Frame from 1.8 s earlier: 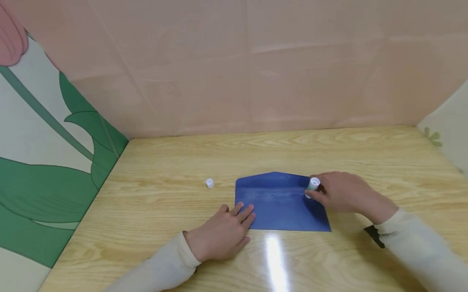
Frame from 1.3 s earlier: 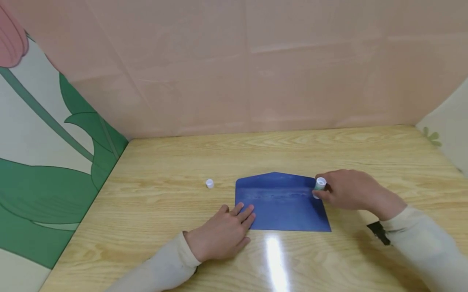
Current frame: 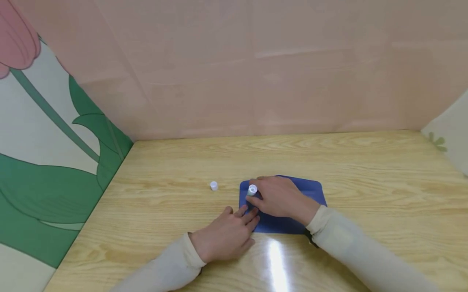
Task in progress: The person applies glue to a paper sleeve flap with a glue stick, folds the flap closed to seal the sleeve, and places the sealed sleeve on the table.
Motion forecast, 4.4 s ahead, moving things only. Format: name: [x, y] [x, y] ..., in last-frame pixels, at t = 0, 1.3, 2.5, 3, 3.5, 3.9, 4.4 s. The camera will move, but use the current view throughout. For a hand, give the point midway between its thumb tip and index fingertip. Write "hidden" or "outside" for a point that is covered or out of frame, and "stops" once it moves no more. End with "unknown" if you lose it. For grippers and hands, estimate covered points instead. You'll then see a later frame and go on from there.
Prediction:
blue paper envelope: [284, 211] [284, 211] [284, 211] [284, 211] [284, 211] [282, 207] [277, 203]
white and green glue stick: [252, 192] [259, 192] [316, 192] [334, 191] [322, 185] [312, 194] [316, 198]
left hand: [266, 230] [265, 230] [266, 230] [266, 230] [266, 229] [263, 225] [260, 218]
right hand: [259, 198] [267, 199] [324, 200] [342, 199] [326, 187] [317, 196] [320, 203]

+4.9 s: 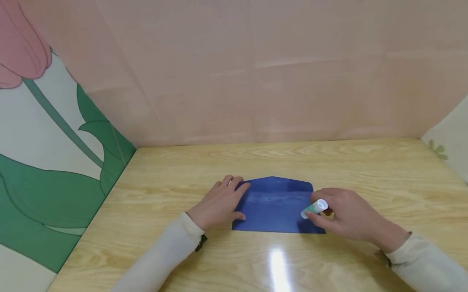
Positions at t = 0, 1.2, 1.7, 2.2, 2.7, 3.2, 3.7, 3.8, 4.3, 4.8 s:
left hand: [257, 202] [262, 204] [261, 210] [261, 212] [261, 211] [263, 213] [266, 209] [267, 209] [266, 217] [276, 211]

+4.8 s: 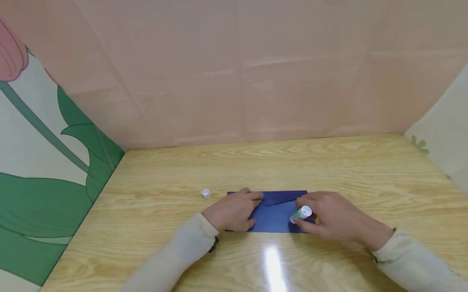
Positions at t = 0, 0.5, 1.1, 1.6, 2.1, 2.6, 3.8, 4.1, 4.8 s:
blue paper envelope: [270, 212] [270, 211] [270, 212] [266, 212] [263, 213] stops
left hand: [268, 210] [271, 213] [273, 212] [269, 211] [273, 210] [278, 208] [293, 210] [302, 208] [293, 207]

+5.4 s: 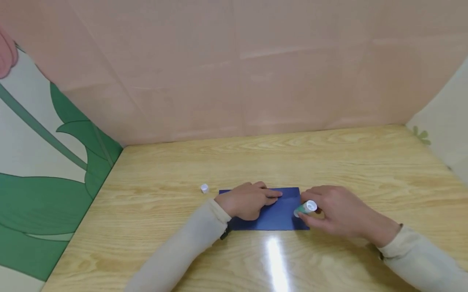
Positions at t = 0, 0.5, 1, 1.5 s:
left hand: [278, 203] [287, 204] [295, 201] [296, 201]

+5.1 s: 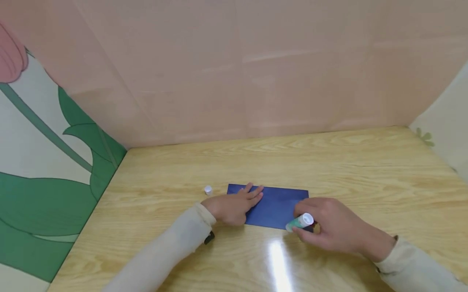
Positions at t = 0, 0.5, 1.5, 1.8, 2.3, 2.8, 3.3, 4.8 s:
white and green glue stick: [300, 222] [300, 224] [301, 223] [301, 224] [303, 221] [302, 222] [302, 222] [300, 192]
left hand: [262, 204] [258, 202] [265, 202] [268, 201] [270, 199] [279, 198] [267, 199] [267, 200]
right hand: [305, 228] [305, 231] [305, 231] [306, 230] [308, 228] [307, 229] [308, 230] [307, 196]

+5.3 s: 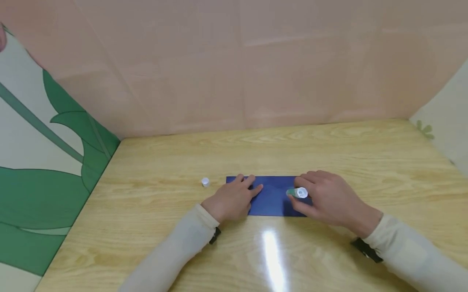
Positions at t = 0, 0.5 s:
blue paper envelope: [268, 195] [267, 186]

